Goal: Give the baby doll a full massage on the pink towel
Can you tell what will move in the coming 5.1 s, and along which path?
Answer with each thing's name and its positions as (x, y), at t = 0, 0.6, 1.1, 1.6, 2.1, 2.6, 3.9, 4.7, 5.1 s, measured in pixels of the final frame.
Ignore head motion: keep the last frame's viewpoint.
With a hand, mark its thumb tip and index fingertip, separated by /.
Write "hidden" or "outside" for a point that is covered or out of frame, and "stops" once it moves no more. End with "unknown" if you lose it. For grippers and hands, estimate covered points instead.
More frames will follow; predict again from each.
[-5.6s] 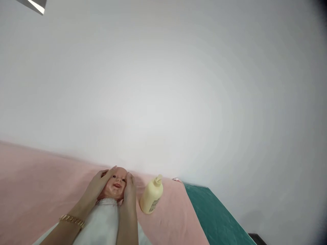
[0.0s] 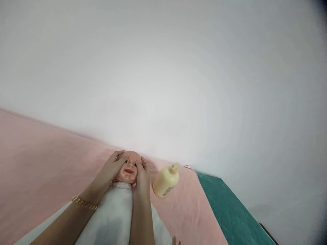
baby doll in white outfit: (115, 212) (115, 214) (112, 219) (110, 221) (110, 223) (112, 219) (110, 223) (111, 217) (108, 225)
left hand: (129, 154)/(125, 152) (126, 152)/(127, 152) (131, 156)/(125, 152) (126, 153)/(126, 152) (125, 150)/(127, 153) (129, 155)/(125, 152) (120, 164)/(117, 152) (123, 172)/(120, 154) (121, 170)/(118, 153)

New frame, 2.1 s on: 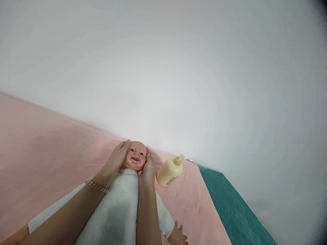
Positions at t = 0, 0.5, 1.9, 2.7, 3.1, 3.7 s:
left hand: (132, 140)/(133, 143) (136, 145)/(132, 142) (128, 152)/(124, 142) (130, 160)/(126, 144) (129, 158)/(124, 143) (130, 160)/(124, 145)

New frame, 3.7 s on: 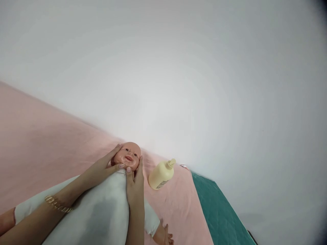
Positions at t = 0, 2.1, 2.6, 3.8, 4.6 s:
left hand: (123, 160)/(119, 145) (119, 152)/(120, 145) (127, 161)/(122, 145) (123, 155)/(121, 144) (123, 156)/(122, 144)
right hand: (130, 165)/(142, 156) (138, 163)/(142, 156) (128, 165)/(142, 156) (131, 163)/(142, 156) (133, 163)/(142, 156)

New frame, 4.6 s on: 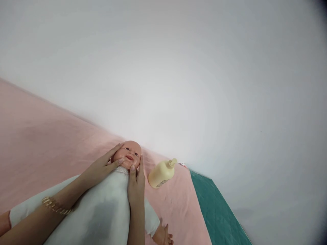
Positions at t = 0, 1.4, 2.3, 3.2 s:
baby doll in white outfit: (106, 205) (106, 205) (106, 205) (88, 237)
left hand: (124, 156)/(122, 143) (122, 155)/(121, 143) (125, 158)/(122, 144) (115, 151)/(113, 142)
right hand: (134, 163)/(142, 155) (137, 163)/(142, 155) (132, 164)/(142, 156) (140, 171)/(147, 161)

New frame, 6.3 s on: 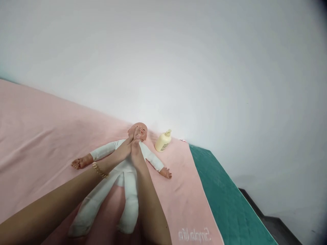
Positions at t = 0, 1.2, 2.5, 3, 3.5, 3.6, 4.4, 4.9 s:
baby doll in white outfit: (125, 165) (132, 155) (129, 154) (129, 160) stops
left hand: (140, 137)/(142, 128) (136, 167)/(138, 169) unknown
right hand: (136, 140)/(137, 128) (134, 174)/(143, 147) (117, 172)/(114, 156) (131, 164)/(139, 145) (137, 174)/(145, 148) (137, 174)/(145, 148) (132, 165)/(140, 147) (124, 159)/(126, 147)

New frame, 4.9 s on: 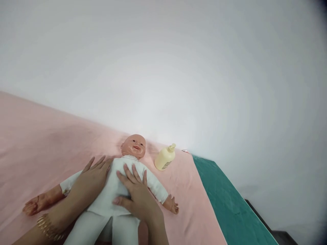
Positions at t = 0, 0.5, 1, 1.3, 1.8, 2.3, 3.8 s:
left hand: (104, 172)/(113, 163) (106, 171)/(116, 160) (99, 211)/(111, 188) (109, 227)/(132, 219) (111, 176)/(117, 163) (91, 197)/(102, 179) (34, 190)/(39, 173)
right hand: (111, 198)/(116, 172) (124, 184)/(129, 168) (133, 204)/(140, 183) (133, 214)/(142, 190) (131, 217)/(132, 194) (104, 212)/(106, 187) (178, 206)/(176, 201)

